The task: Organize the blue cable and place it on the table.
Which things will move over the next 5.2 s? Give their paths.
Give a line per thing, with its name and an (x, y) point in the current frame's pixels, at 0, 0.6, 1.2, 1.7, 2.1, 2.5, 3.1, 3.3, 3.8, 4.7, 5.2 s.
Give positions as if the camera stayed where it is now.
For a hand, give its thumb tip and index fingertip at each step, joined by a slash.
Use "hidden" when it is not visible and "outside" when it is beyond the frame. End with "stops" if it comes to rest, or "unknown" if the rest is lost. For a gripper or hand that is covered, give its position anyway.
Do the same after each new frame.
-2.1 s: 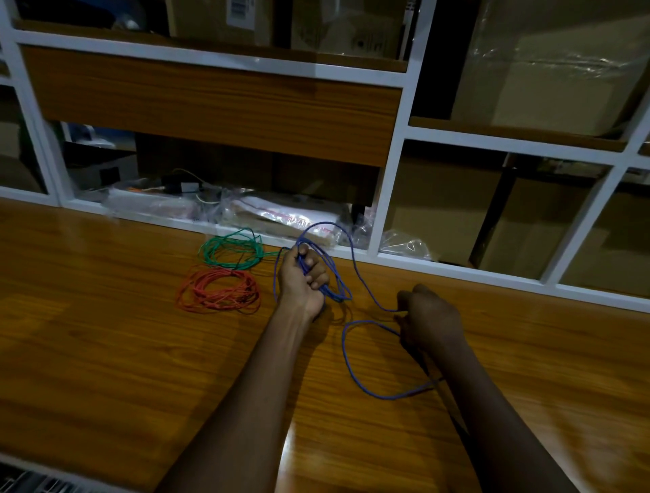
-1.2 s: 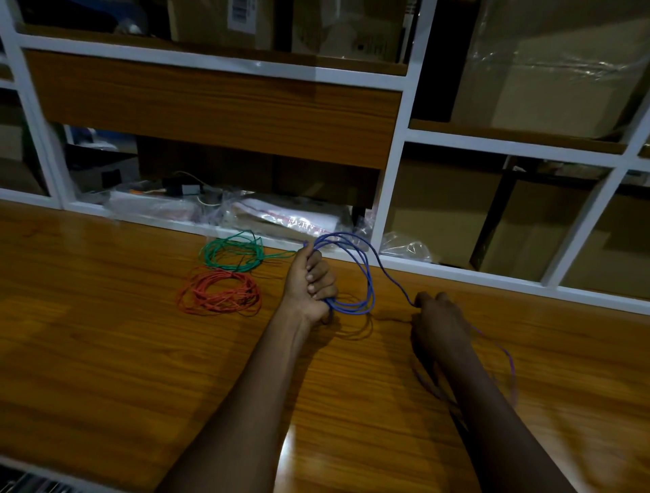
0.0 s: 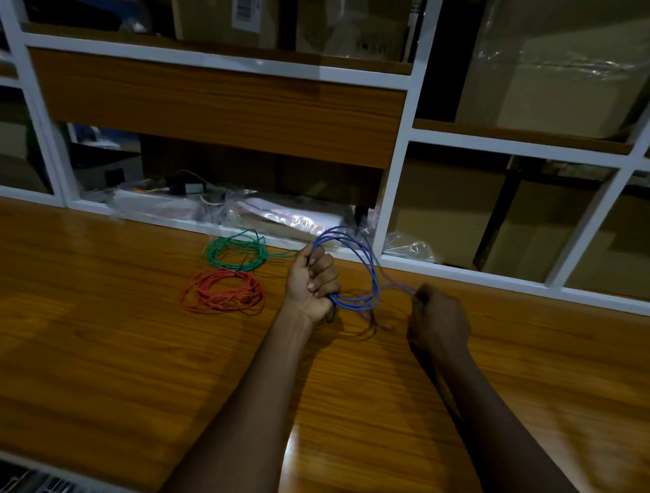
blue cable: (348, 270) (335, 282) (362, 305) (363, 301) (349, 284) (344, 282) (333, 279) (332, 278) (336, 282) stops
left hand: (314, 244)/(313, 263) (323, 245)/(335, 266) (361, 267)/(360, 286) (348, 260)/(349, 274) (320, 253)/(322, 268) (309, 253)/(311, 266) (298, 254)/(299, 266) (296, 254)/(296, 265) (304, 255)/(306, 266) (319, 255)/(330, 259) (318, 255)/(325, 259)
right hand: (419, 294)/(416, 301) (375, 296)/(393, 300) (418, 285)/(423, 287) (428, 290)/(428, 294) (432, 299)/(434, 297) (404, 322)/(392, 303) (383, 329)/(378, 319) (385, 325)/(378, 313) (397, 288)/(393, 300) (368, 297)/(362, 290) (366, 308)/(368, 309)

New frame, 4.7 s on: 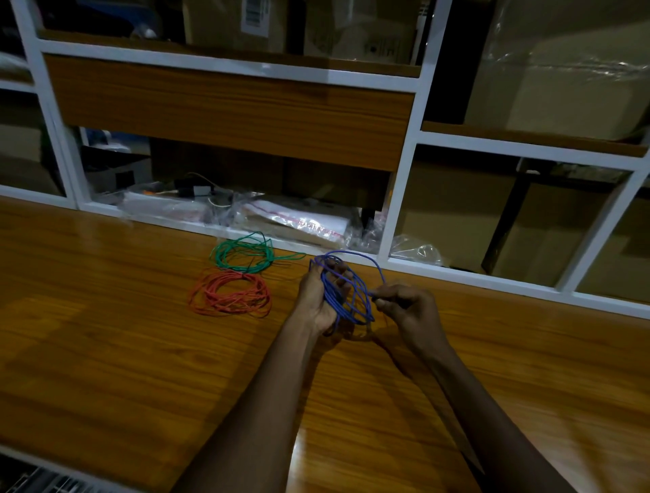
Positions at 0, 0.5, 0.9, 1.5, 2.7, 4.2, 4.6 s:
blue cable: (346, 290) (346, 288) (341, 293) (378, 305) (581, 353) (370, 302) (396, 314)
black zip tie: hidden hidden hidden hidden outside (454, 286) hidden
left hand: (327, 258)/(337, 262) (325, 259)/(332, 262) (325, 256)/(333, 267) (383, 272)/(385, 291) (641, 383)/(624, 397) (368, 273)/(368, 288) (409, 309)/(401, 319)
right hand: (375, 301)/(370, 294) (374, 312)/(375, 313) (371, 316)/(374, 319) (407, 337)/(399, 333) outside (463, 304)/(462, 297) (421, 322)/(418, 270)

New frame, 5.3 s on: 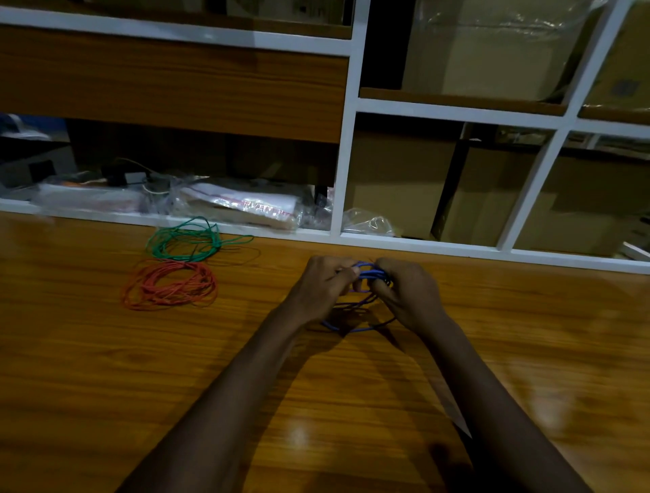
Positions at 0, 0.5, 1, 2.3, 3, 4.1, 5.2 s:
blue cable: (361, 293) (367, 293) (351, 277) (345, 266) (338, 271) (340, 275) (343, 276)
black zip tie: hidden (392, 252) (389, 243) (358, 260) (354, 277) (364, 271) (366, 276)
left hand: (358, 264)/(360, 286) (366, 256)/(369, 268) (352, 259)/(343, 270) (357, 262)/(351, 274) (337, 262)/(341, 249) (335, 253)/(332, 248) (351, 266)/(351, 259)
right hand: (374, 277)/(368, 273) (391, 268)/(391, 274) (384, 262)/(383, 256) (367, 273)/(371, 279) (376, 273)/(379, 271) (384, 272)/(383, 260) (379, 267)/(379, 265)

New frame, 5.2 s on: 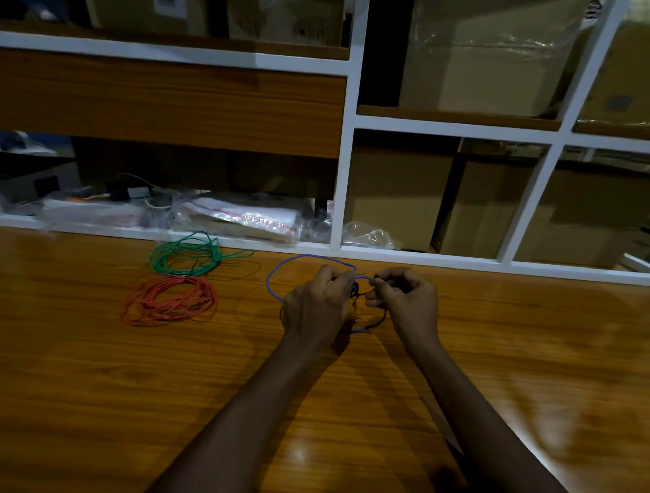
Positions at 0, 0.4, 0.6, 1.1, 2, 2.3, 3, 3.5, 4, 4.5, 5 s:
blue cable: (342, 291) (344, 293) (343, 293) (343, 293) (342, 294) (342, 294) (347, 292) (345, 298) stops
black zip tie: (365, 291) (365, 285) (365, 285) (364, 283) (366, 284) (365, 284) (371, 284) (389, 279) (386, 300) (382, 305) (382, 304)
left hand: (350, 281)/(350, 274) (355, 287)/(358, 277) (355, 287)/(357, 277) (356, 284)/(357, 276) (354, 289)/(357, 277) (355, 290)/(358, 277) (363, 287)/(365, 282) (369, 294)/(363, 291) (375, 303)/(370, 305) (371, 308)/(367, 310) (370, 309)/(368, 309)
right hand: (378, 281)/(378, 280) (374, 283)/(374, 282) (375, 282)/(375, 282) (371, 284)/(371, 284) (377, 280)/(377, 280) (371, 284)/(371, 282) (374, 284)/(378, 289) (412, 271)/(419, 273) (413, 272)/(421, 274) (403, 276)/(414, 277) (403, 279)/(414, 279)

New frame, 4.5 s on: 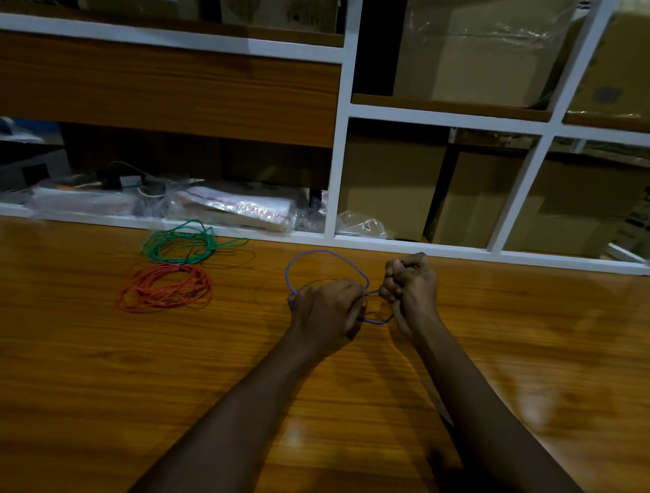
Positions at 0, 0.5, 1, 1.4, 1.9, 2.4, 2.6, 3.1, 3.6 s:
blue cable: (338, 292) (339, 290) (333, 288) (335, 288) (336, 297) (334, 298) (340, 301) (330, 291) (247, 267)
black zip tie: (374, 292) (374, 291) (367, 286) (372, 289) (375, 307) (373, 328) (373, 336) (360, 314) (301, 277)
left hand: (363, 295)/(360, 296) (362, 295)/(360, 295) (358, 289)/(358, 287) (359, 297)/(358, 296) (354, 309)/(359, 299) (361, 323)/(366, 313) (351, 306)/(357, 284) (351, 299)/(332, 268) (280, 265)/(267, 242)
right hand: (395, 263)/(405, 265) (395, 266)/(405, 266) (399, 255)/(391, 260) (388, 261)/(387, 269) (389, 277)/(379, 278) (373, 298)/(365, 282) (368, 308)/(362, 301) (371, 282)/(379, 256) (358, 283)/(367, 254)

